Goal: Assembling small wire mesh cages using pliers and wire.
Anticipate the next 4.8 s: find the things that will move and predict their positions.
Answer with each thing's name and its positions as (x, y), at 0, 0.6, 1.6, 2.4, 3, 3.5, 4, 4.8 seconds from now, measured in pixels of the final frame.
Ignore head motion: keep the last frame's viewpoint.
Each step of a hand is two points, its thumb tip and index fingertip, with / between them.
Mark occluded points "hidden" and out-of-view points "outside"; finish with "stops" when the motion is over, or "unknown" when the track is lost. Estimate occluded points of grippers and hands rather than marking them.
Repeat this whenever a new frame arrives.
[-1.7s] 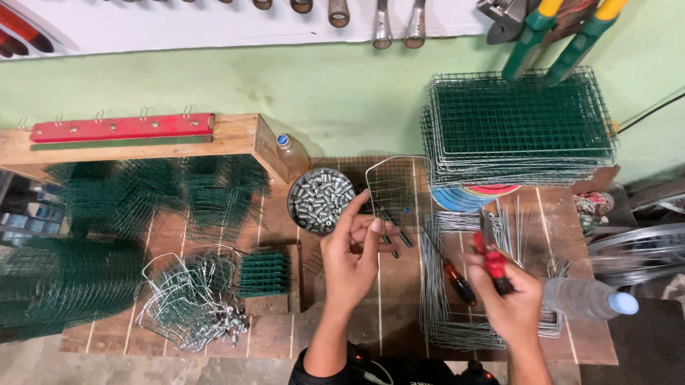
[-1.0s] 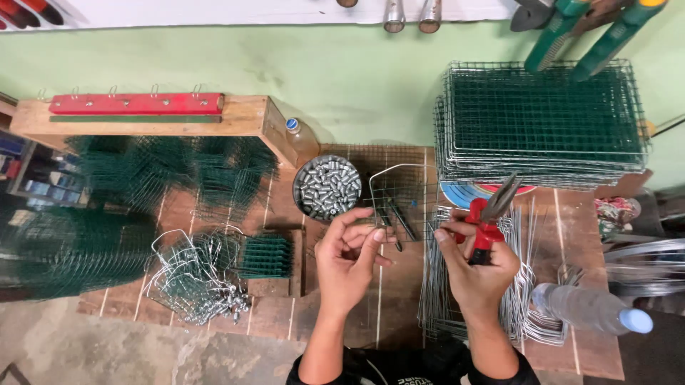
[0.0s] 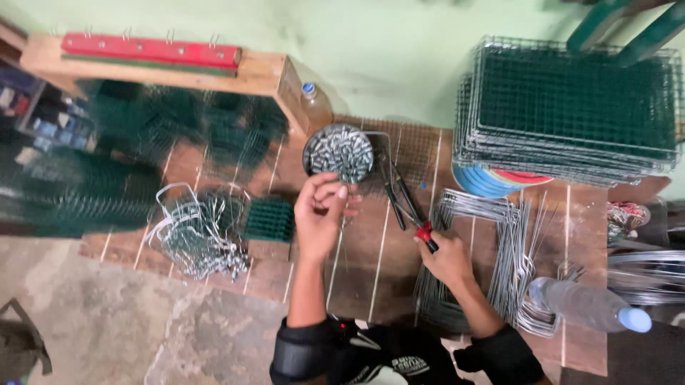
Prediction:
red-handled needle-nose pliers: (424, 230) (418, 258) (399, 271) stops
bent wire frame with mesh piece: (362, 168) (369, 185) (389, 167) (407, 189) (409, 195) (410, 192) (412, 189) (399, 198)
left hand: (342, 190)/(336, 176) (354, 212)/(352, 195) (375, 192)/(374, 185) (391, 205)/(384, 189) (388, 231)/(376, 194) (387, 215)/(377, 205) (395, 204)/(387, 199) (383, 207)/(381, 204)
right hand: (417, 240)/(427, 236) (416, 272)/(423, 262) (425, 242)/(429, 242) (423, 207)/(421, 210) (424, 213)/(424, 217) (424, 211)/(422, 214) (424, 210)/(419, 210) (409, 215)/(413, 216)

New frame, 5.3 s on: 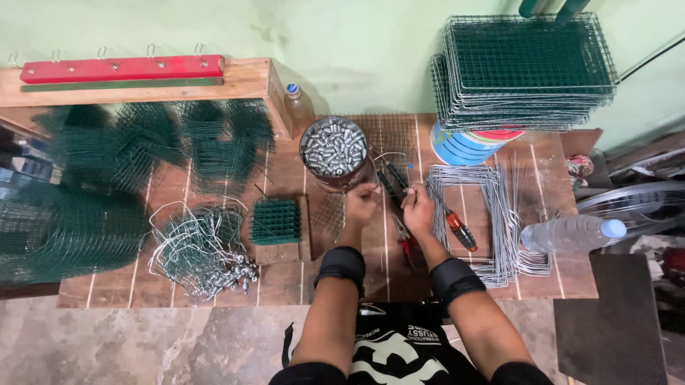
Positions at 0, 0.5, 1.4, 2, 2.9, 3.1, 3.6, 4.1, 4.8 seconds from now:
bent wire frame with mesh piece: (393, 178) (394, 180) (389, 199) (388, 207) (394, 201) (396, 200) (399, 197) (398, 192) (397, 189)
left hand: (380, 189)/(378, 187) (379, 190)/(376, 193) (382, 210)/(377, 213) (379, 223)/(371, 215) (388, 217)/(383, 220) (388, 216)/(385, 218) (389, 208)/(383, 206) (388, 205)/(383, 203) (385, 204)/(384, 202)
right hand: (411, 188)/(408, 191) (408, 194)/(408, 195) (406, 210)/(408, 206) (409, 215)/(410, 212) (410, 206)/(411, 214) (416, 205)/(411, 211) (413, 206)/(413, 206) (413, 201)/(416, 198) (415, 195)/(417, 195)

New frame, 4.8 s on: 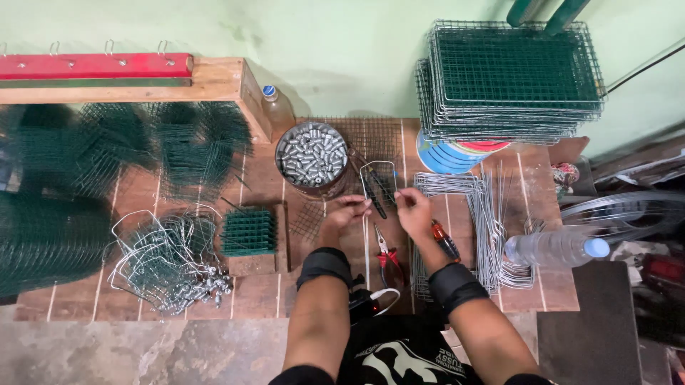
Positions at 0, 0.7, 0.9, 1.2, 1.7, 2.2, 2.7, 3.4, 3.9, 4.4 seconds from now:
bent wire frame with mesh piece: (379, 187) (383, 187) (385, 187) (386, 188) (387, 187) (381, 189) (389, 192) (385, 194) (387, 196) (390, 195)
left hand: (367, 202)/(366, 200) (369, 202)/(371, 198) (370, 202)/(372, 199) (375, 202)/(372, 200) (374, 198)/(370, 201) (365, 198)/(363, 198) (371, 195)/(367, 197) (375, 203)/(370, 203) (378, 209)/(377, 209) (382, 205)/(380, 206)
right hand: (397, 193)/(399, 193) (400, 188)/(404, 198) (402, 188)/(404, 194) (400, 192)/(404, 200) (401, 191)/(404, 196) (395, 193)/(399, 198) (402, 196)/(403, 203) (397, 203)/(398, 207) (409, 199)/(410, 196) (414, 195)/(408, 198)

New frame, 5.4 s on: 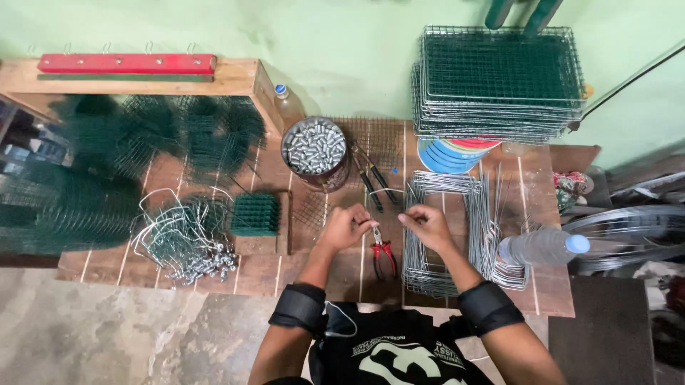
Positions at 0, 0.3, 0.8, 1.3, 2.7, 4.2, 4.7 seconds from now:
bent wire frame with mesh piece: (385, 210) (383, 206) (380, 206) (376, 211) (371, 222) (378, 182) (380, 167)
left hand: (377, 224)/(364, 218) (370, 213)/(361, 211) (361, 210)/(358, 203) (344, 201)/(352, 196) (318, 203)/(328, 205) (360, 191)/(357, 184) (364, 173)/(360, 175)
right hand: (401, 217)/(404, 219) (395, 217)/(398, 220) (384, 221)/(387, 221) (382, 224)/(386, 224) (379, 232)/(383, 229) (395, 195)/(393, 192) (395, 181)/(397, 182)

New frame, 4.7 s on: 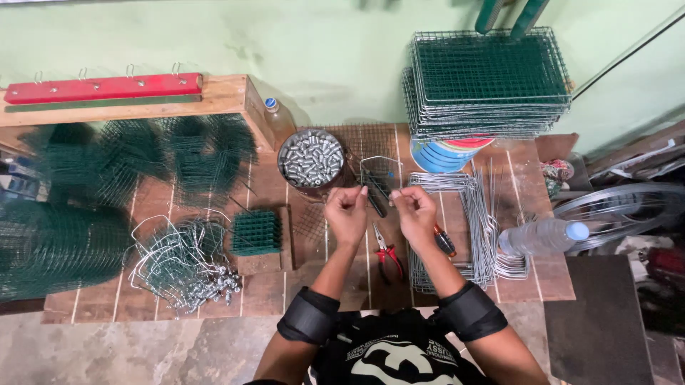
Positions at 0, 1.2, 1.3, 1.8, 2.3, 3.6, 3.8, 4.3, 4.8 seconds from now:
bent wire frame with mesh piece: (379, 182) (385, 198) (380, 205) (373, 221) (372, 224) (377, 208) (386, 206) (394, 204) (387, 204)
left hand: (364, 190)/(360, 193) (371, 199)/(367, 202) (366, 206)/(363, 206) (363, 221)/(359, 221) (362, 226)/(355, 226) (363, 208)/(364, 212) (370, 206)/(371, 209) (382, 206)/(378, 203) (375, 205)/(372, 203)
right hand: (395, 194)/(397, 195) (396, 208)/(397, 211) (392, 214)/(395, 216) (388, 221)/(388, 220) (390, 221)/(392, 222) (390, 207)/(393, 208) (400, 206)/(401, 205) (412, 200)/(413, 196) (406, 198)/(407, 194)

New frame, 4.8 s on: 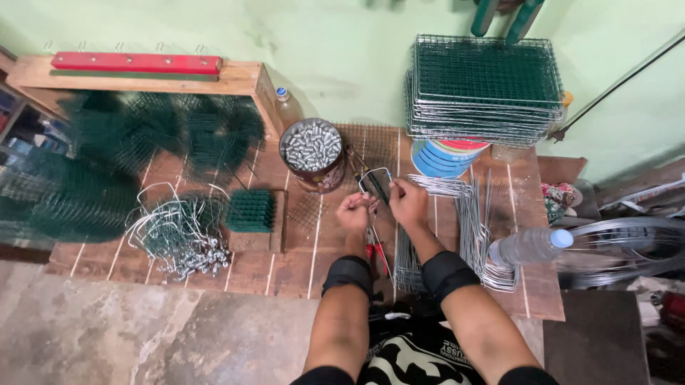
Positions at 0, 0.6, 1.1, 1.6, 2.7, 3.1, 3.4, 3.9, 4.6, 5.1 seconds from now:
bent wire frame with mesh piece: (376, 191) (387, 186) (379, 190) (372, 187) (370, 188) (373, 184) (380, 184) (375, 183) (367, 173) (365, 174)
left hand: (366, 194)/(363, 192) (371, 187)/(372, 182) (362, 186)/(368, 186) (363, 184)/(364, 188) (356, 183)/(358, 189) (361, 181)/(363, 186) (366, 179)/(368, 183) (360, 179)/(362, 181) (348, 197)/(347, 192) (344, 198)/(344, 193)
right hand: (392, 183)/(393, 180) (402, 179)/(403, 182) (392, 186)/(393, 188) (384, 184)/(384, 186) (381, 189)/(382, 194) (386, 185)/(387, 190) (392, 184)/(392, 189) (390, 184)/(386, 184) (373, 195)/(369, 185) (371, 200)/(367, 185)

